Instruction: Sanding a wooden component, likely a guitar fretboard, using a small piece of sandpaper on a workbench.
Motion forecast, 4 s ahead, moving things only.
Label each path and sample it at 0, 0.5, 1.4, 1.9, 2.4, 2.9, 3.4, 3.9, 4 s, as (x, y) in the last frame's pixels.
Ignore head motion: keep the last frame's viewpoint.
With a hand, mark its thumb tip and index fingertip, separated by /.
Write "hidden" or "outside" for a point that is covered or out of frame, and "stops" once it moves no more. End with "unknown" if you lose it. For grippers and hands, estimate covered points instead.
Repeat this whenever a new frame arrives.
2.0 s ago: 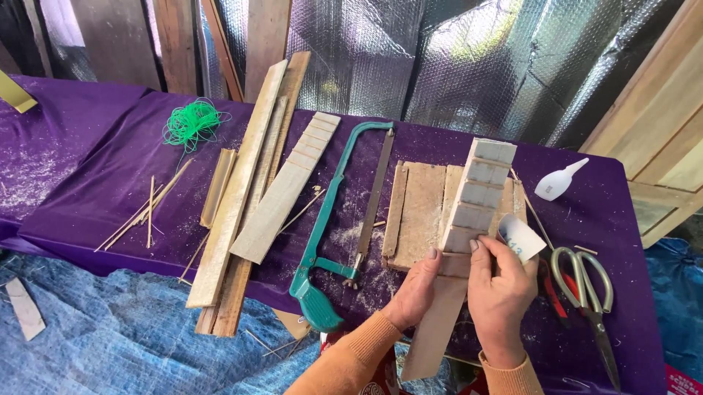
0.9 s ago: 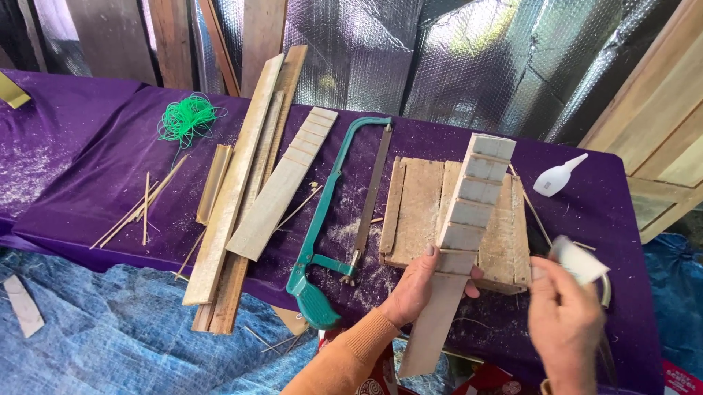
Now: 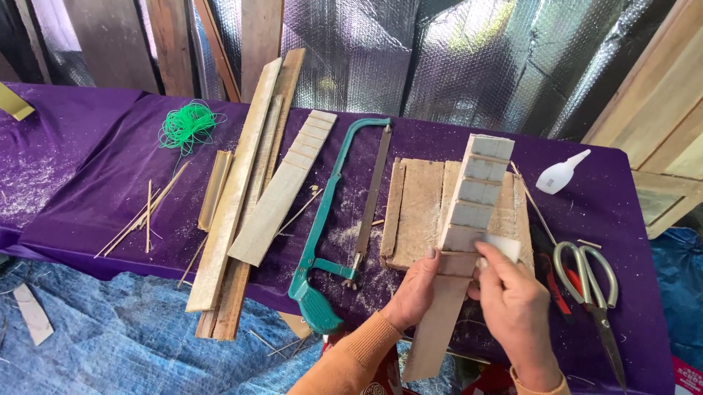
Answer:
pale wooden fretboard with frets: (457, 256) (458, 257) (457, 256) (459, 256) (456, 255) (451, 239) (444, 227) (444, 221) (442, 221)
small piece of sandpaper: (500, 249) (509, 253) (495, 251) (512, 251) (524, 272) (545, 250) (511, 217) (476, 182) (479, 186)
left hand: (436, 247)/(474, 248) (438, 247)/(474, 249) (438, 247)/(480, 263) (437, 249)/(478, 265) (433, 248)/(478, 275) (438, 211)/(472, 239) (434, 195)/(461, 233) (433, 195)/(461, 227) (432, 194)/(460, 227)
right hand: (487, 267)/(478, 245) (501, 272)/(489, 248) (487, 269)/(475, 252) (508, 275)/(492, 253) (534, 288)/(526, 258) (539, 274)/(537, 247) (521, 245)/(505, 222) (486, 206)/(468, 187) (489, 213)/(471, 194)

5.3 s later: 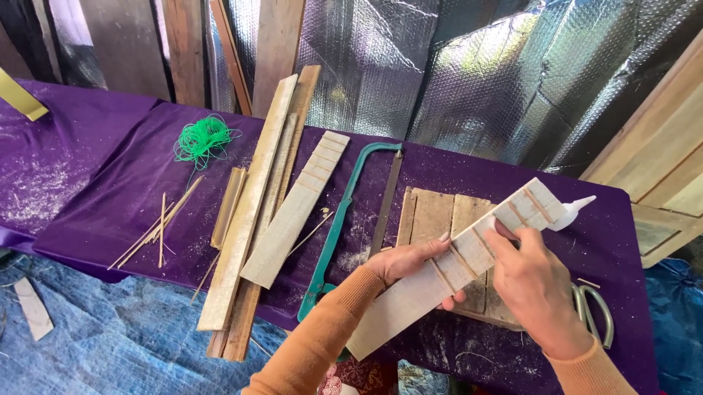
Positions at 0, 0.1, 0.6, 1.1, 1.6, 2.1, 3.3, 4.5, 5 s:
pale wooden fretboard with frets: (457, 266) (457, 266) (458, 267) (457, 266) (458, 265) (458, 267) (458, 269) (465, 256) (467, 252)
small piece of sandpaper: (497, 226) (488, 218) (490, 220) (495, 223) (496, 225) (501, 235) (515, 253) (491, 215) (520, 218)
left hand: (450, 240)/(471, 272) (449, 239)/(472, 276) (452, 241)/(473, 276) (450, 239)/(473, 273) (451, 240)/(475, 273) (450, 242)/(475, 274) (452, 240)/(480, 274) (446, 222)/(456, 215) (448, 235)/(449, 222)
right hand: (508, 253)/(488, 236) (495, 243)/(481, 224) (501, 245)/(483, 226) (510, 249)/(489, 228) (503, 252)/(485, 230) (496, 260)/(485, 235) (511, 272)/(506, 252) (473, 227)/(474, 207) (497, 224)/(502, 206)

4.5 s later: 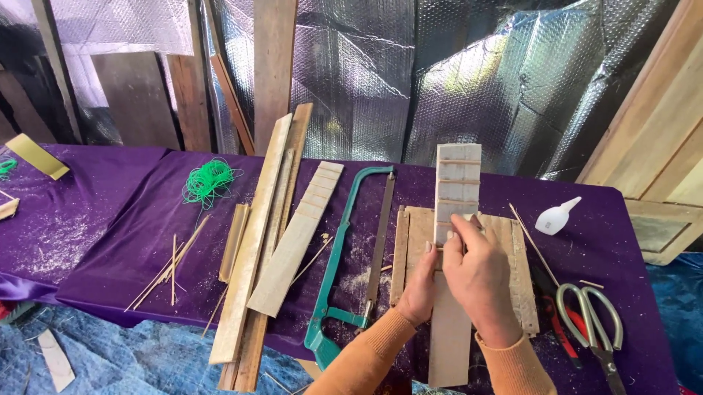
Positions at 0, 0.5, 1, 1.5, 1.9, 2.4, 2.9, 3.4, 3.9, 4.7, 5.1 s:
small piece of sandpaper: (469, 222) (498, 222) (482, 222) (471, 219) (482, 220) (483, 222) (490, 226) (506, 226) (504, 219) (503, 223) (497, 224)
left hand: (430, 233)/(443, 226) (435, 245)/(437, 233) (448, 236)/(451, 224) (441, 243)/(460, 231) (443, 238)/(450, 226) (442, 237)/(450, 223) (446, 240)/(458, 228) (450, 239)/(457, 229) (441, 236)/(470, 241) (440, 243)/(479, 248) (444, 246)/(480, 252)
right hand: (454, 235)/(453, 216) (477, 229)/(481, 212) (460, 231)/(462, 214) (455, 233)/(454, 211) (461, 229)/(464, 211) (455, 235)/(454, 216) (469, 238)/(469, 218) (482, 241)/(480, 221) (493, 237)/(481, 218) (520, 245)/(500, 231) (514, 245)/(493, 232)

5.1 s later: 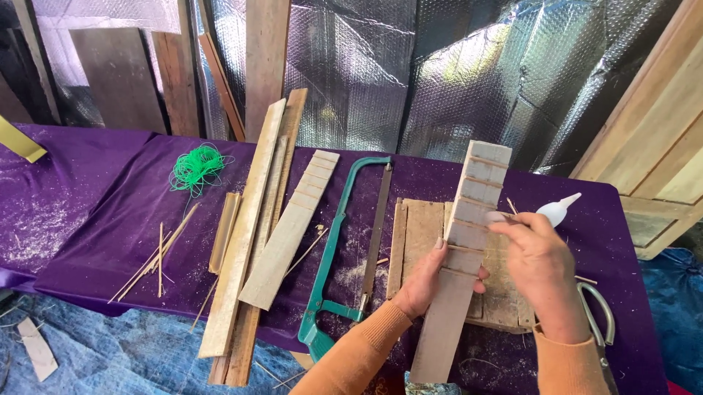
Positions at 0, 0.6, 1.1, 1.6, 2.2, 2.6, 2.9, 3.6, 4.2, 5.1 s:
small piece of sandpaper: (498, 219) (508, 222) (507, 216) (490, 215) (465, 208) (463, 209) (489, 218) (483, 218) (474, 193) (495, 194)
left hand: (444, 242)/(479, 248) (438, 235)/(482, 260) (440, 238)/(480, 258) (438, 236)/(480, 257) (463, 240)/(482, 244) (455, 246)/(461, 238) (447, 244)/(481, 243) (448, 244)/(482, 250) (449, 244)/(477, 247) (451, 244)/(482, 250)
right hand: (514, 241)/(493, 228) (528, 238)/(509, 232) (526, 234)/(503, 227) (507, 231)/(485, 227) (484, 225)/(458, 219) (484, 229)/(457, 220) (504, 240)/(485, 222) (500, 239)/(479, 223) (495, 207)/(474, 194) (511, 208)/(495, 197)

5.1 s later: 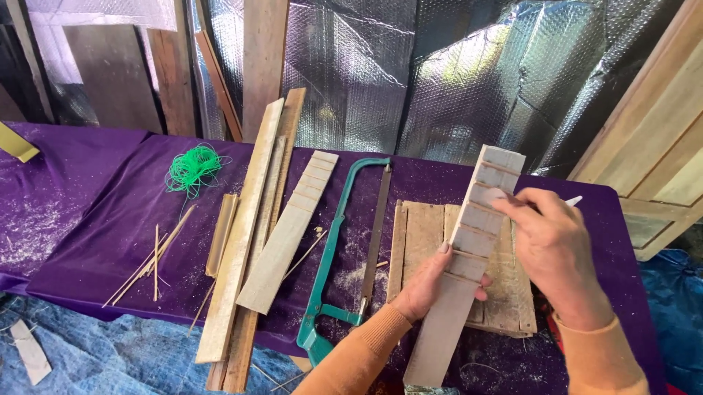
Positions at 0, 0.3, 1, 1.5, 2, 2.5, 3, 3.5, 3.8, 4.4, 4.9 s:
small piece of sandpaper: (497, 196) (509, 202) (498, 199) (487, 198) (479, 196) (480, 196) (480, 195) (484, 196) (527, 211) (521, 201) (510, 202)
left hand: (451, 247)/(482, 253) (450, 246)/(480, 254) (451, 248)/(480, 254) (451, 248)/(481, 256) (450, 247)/(480, 253) (449, 246)/(484, 254) (448, 240)/(485, 271) (453, 248)/(484, 257) stops
right hand: (512, 210)/(497, 200) (526, 220)/(506, 212) (512, 213)/(498, 205) (501, 207)/(491, 202) (494, 207)/(483, 197) (493, 205)/(488, 198) (492, 203)/(484, 208) (495, 209)/(490, 199) (546, 223)/(529, 215) (534, 216)/(519, 208) (521, 219)/(507, 208)

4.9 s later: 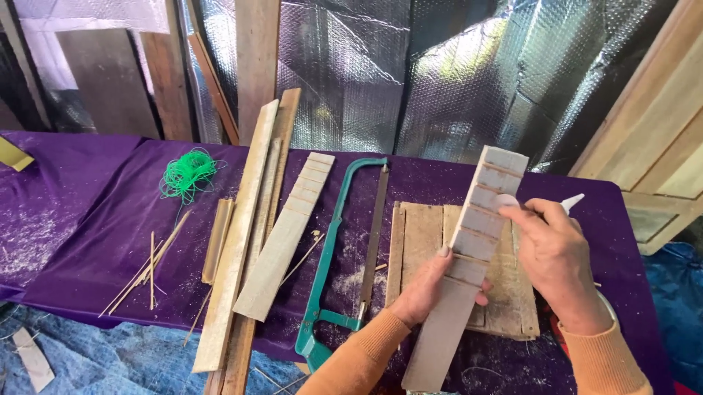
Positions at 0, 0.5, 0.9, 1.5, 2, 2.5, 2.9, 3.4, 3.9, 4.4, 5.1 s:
small piece of sandpaper: (507, 203) (506, 205) (521, 198) (524, 204) (522, 208) (523, 209) (478, 191) (475, 194) (484, 199) (502, 202) (486, 179)
right hand: (519, 220)/(505, 209) (517, 222)/(501, 215) (537, 216)/(518, 207) (541, 222)/(521, 211) (539, 221)/(520, 212) (543, 219)/(527, 215) (495, 210)/(481, 193) (493, 215)/(477, 199) (515, 217)/(488, 206) (515, 218)/(499, 208) (520, 197)/(487, 181)

